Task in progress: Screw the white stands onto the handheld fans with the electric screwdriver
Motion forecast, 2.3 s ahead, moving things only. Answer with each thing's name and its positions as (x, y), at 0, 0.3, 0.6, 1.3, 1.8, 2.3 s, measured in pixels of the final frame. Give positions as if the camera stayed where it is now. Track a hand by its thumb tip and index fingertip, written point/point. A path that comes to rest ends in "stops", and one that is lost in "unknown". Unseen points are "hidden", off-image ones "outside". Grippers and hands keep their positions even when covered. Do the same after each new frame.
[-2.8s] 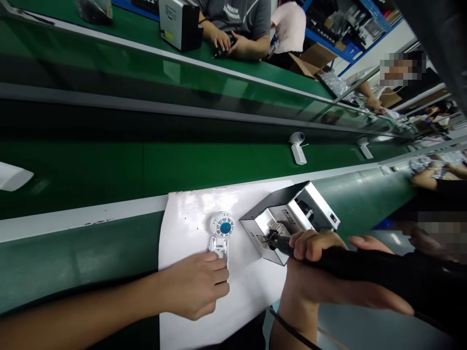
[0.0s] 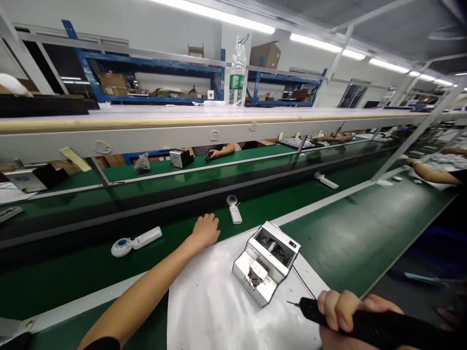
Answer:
black electric screwdriver: (379, 328) (325, 291) (281, 261) (231, 263) (220, 255) hidden
white handheld fan with blue center: (234, 209) (234, 209) (218, 210) (209, 279) (208, 278) (211, 281)
left hand: (220, 232)/(217, 224) (231, 236)/(231, 226) (233, 230)/(233, 223) outside/(232, 346) (235, 348)/(231, 344) outside/(233, 348)
right hand: outside/(373, 315) (372, 315)/(318, 280) (276, 269)/(270, 254) (235, 275)/(223, 261) (213, 263)/(212, 257) unknown

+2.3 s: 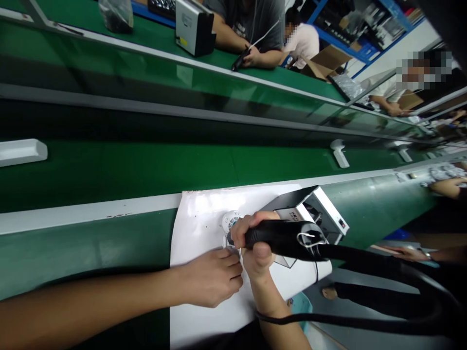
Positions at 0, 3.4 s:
white handheld fan with blue center: (229, 233) (7, 143)
left hand: (237, 288)/(234, 281) (142, 341)/(138, 335)

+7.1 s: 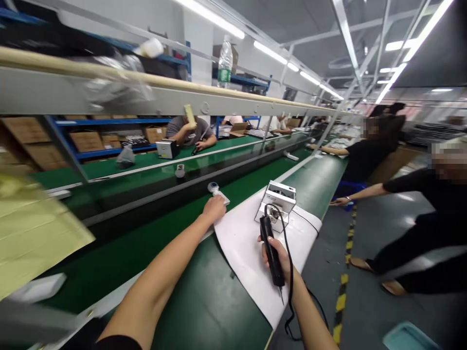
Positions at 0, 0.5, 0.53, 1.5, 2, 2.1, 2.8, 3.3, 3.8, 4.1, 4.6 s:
black electric screwdriver: (271, 251) (292, 254) (306, 254) (296, 187) (277, 202) (274, 201) (257, 211) (296, 190) (295, 186) (296, 187) (280, 204)
white handheld fan with blue center: (217, 193) (205, 211) (207, 216) (252, 263) (257, 258) (257, 257) (249, 250) (253, 249) (253, 246) (253, 245) (251, 242)
left hand: (230, 208)/(228, 203) (227, 220)/(226, 224) (231, 228)/(229, 232) (265, 279)/(259, 273) stops
right hand: (269, 236)/(259, 240) (301, 246)/(282, 237) (316, 250)/(291, 234) (294, 186)/(290, 187) (282, 206)/(267, 202) (278, 206)/(263, 203) (250, 216)/(247, 212) (290, 189)/(288, 189) (290, 186)/(287, 187) (288, 186)/(286, 187) (282, 211)/(268, 203)

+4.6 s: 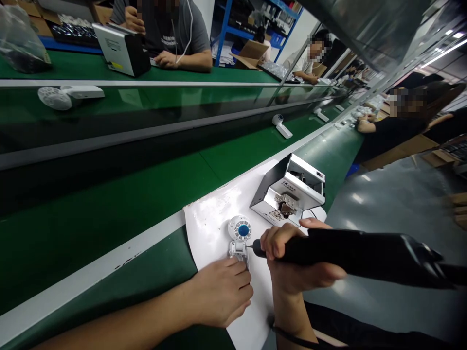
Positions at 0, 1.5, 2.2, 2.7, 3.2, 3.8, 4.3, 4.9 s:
black electric screwdriver: (350, 255) (356, 198) (296, 233) (314, 242) (309, 246) (360, 262) (340, 257) (276, 234)
white handheld fan with blue center: (239, 243) (232, 238) (105, 197) (80, 216) (80, 216) (80, 216) (80, 216) hidden
white handheld fan with blue center: (282, 126) (282, 126) (282, 126) (282, 126) (266, 131) (265, 234) (250, 253) (244, 250)
left hand: (252, 306)/(244, 295) (251, 292)/(243, 286) (162, 191)/(153, 196) (247, 173)/(245, 167) (264, 161)/(261, 153) (239, 272)/(241, 268) (253, 319)/(245, 304) (253, 320)/(246, 307)
right hand: (361, 283)/(307, 228) (361, 206)/(326, 184) (321, 234)/(289, 215) (337, 246)/(310, 224) (327, 264)/(294, 229) (388, 284)/(351, 239) (351, 285)/(302, 231) (261, 249)/(252, 228)

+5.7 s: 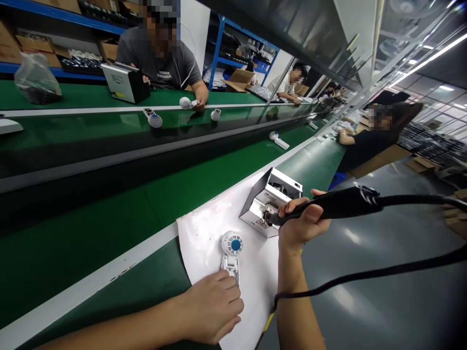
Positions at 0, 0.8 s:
black electric screwdriver: (328, 206) (309, 252)
right hand: (320, 206)/(314, 196) (313, 266)/(286, 234)

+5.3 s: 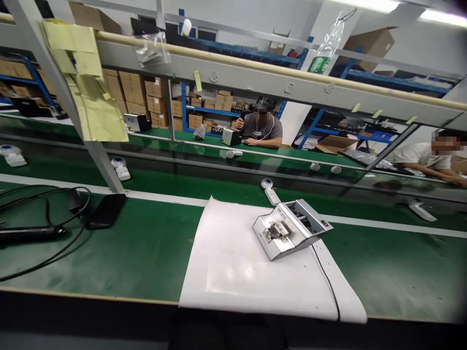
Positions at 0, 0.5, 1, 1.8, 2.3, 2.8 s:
black electric screwdriver: hidden hidden (327, 218) (267, 214) stops
white handheld fan with blue center: (270, 192) (270, 192) (239, 202) (245, 244) (244, 243) (242, 242)

